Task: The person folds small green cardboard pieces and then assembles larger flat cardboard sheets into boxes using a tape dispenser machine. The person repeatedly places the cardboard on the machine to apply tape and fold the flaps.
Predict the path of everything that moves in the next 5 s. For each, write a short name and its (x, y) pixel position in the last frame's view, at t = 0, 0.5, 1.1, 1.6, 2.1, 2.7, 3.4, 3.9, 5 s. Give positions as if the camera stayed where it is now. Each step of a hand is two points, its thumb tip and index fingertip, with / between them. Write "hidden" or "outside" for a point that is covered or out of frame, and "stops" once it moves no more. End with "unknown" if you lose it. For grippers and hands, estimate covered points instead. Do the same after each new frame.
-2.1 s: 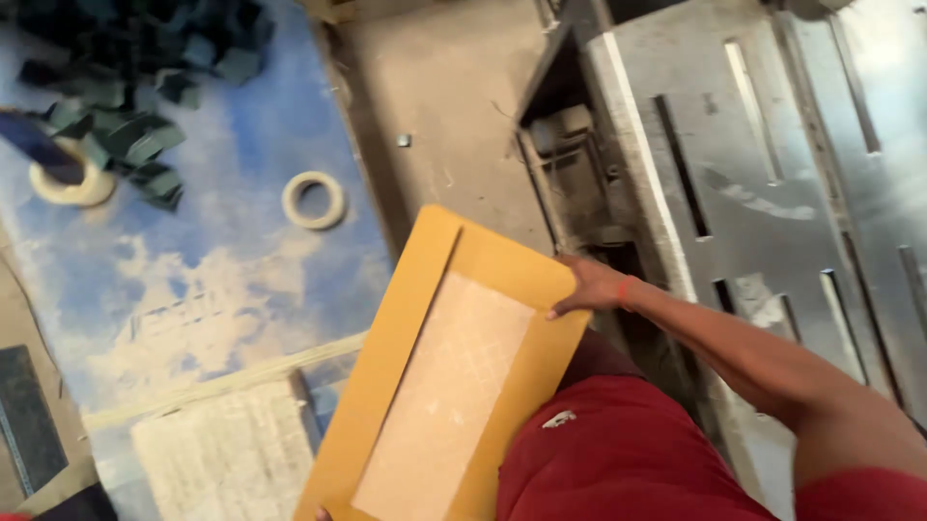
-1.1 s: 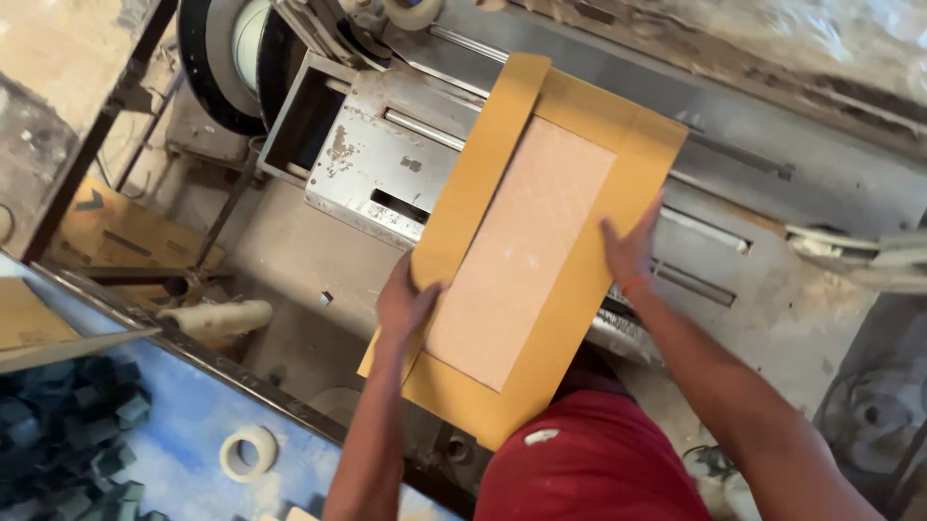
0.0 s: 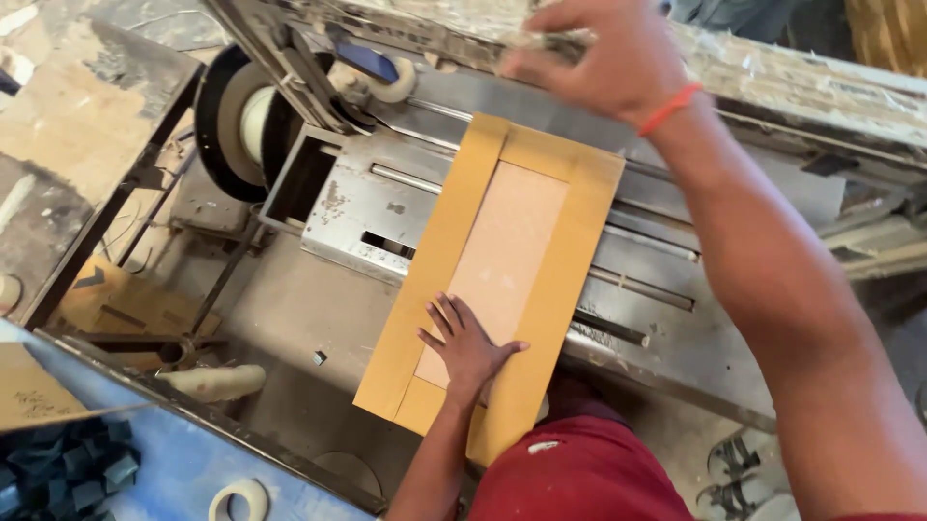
yellow cardboard box with tiles: (495, 282) (492, 276) (485, 275) (496, 294) (528, 186) (550, 137) hidden hidden hidden
left hand: (526, 344)/(447, 298) (527, 341)/(444, 293) (500, 397)/(411, 370) (487, 417)/(429, 407) (542, 288)/(479, 266) (415, 418)/(392, 416) (355, 481)/(351, 494) outside outside

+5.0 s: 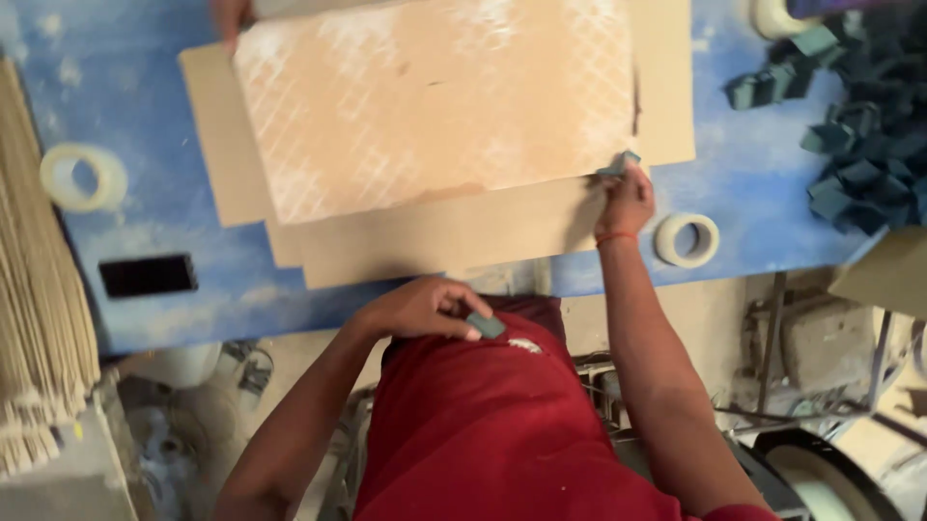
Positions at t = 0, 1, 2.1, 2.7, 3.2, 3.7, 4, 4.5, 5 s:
yellow cardboard box with patterned tiles: (439, 109) (439, 109) (411, 96) outside (408, 41) (439, 113) (487, 169) (512, 296) (576, 489)
small green corner piece: (485, 326) (228, 167) (261, 192) hidden hidden hidden hidden hidden hidden
small green corner piece: (620, 165) (585, 168) (585, 182) hidden hidden hidden hidden hidden hidden
left hand: (475, 338)/(488, 319) (237, 162)/(236, 159) (259, 184)/(260, 180) (247, 44)/(152, 47) (283, 191)/(243, 108) (320, 225)/(250, 156) (286, 89)/(295, 105) unknown
right hand: (633, 168)/(635, 164) (590, 170)/(584, 163) (586, 190)/(590, 185) (516, 184)/(518, 174) (531, 213)/(522, 194) (574, 181)/(616, 138) (608, 222)/(625, 190) (553, 344)/(586, 324) outside

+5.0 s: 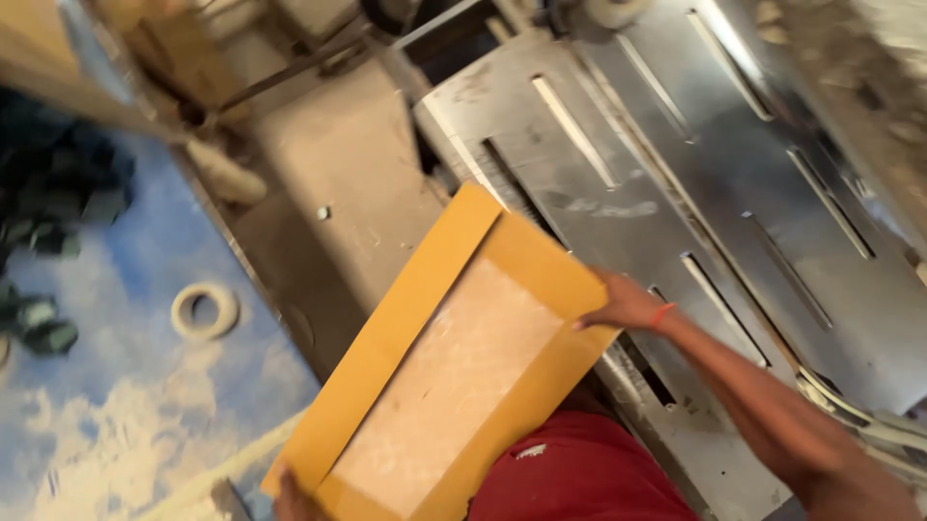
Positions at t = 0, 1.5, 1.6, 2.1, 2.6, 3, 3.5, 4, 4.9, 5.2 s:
yellow cardboard box with patterned tiles: (442, 384) (625, 285) (629, 286) (654, 293) (744, 222) (759, 193) (668, 178) (441, 187) hidden hidden
small green corner piece: hidden hidden hidden hidden hidden hidden hidden hidden (75, 230) (18, 296)
right hand: (575, 328)/(581, 270) (651, 293)/(696, 293) (650, 293)/(697, 296) (627, 335)/(674, 333) (707, 271)/(753, 276) (679, 301)/(723, 307) (652, 240)/(700, 233) (261, 280)/(230, 254) (75, 235)/(79, 225) (17, 291)/(19, 283)

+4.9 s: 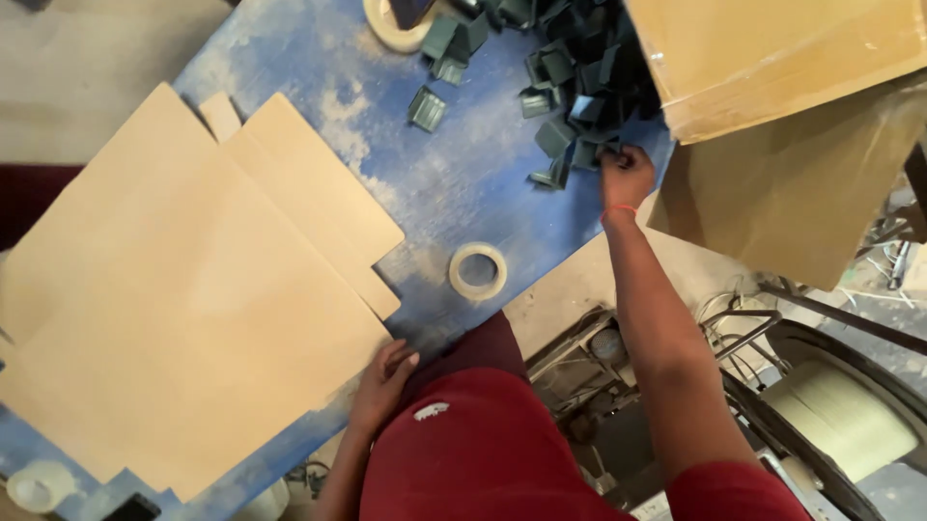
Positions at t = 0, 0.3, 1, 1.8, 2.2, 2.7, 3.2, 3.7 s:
small green corner piece: (608, 149) (553, 160) (399, 305) outside outside (92, 519) (131, 459) (111, 483)
small green corner piece: hidden hidden hidden outside outside outside (334, 355) (324, 289)
left hand: (413, 359)/(403, 342) (455, 319)/(431, 281) (391, 305)/(387, 280) outside outside (105, 498)/(82, 510) (113, 456)/(109, 461) (104, 489)/(107, 477)
right hand: (603, 150)/(614, 152) (559, 161)/(568, 162) (439, 308)/(427, 247) outside outside outside (338, 366)/(343, 357) (320, 292)/(328, 281)

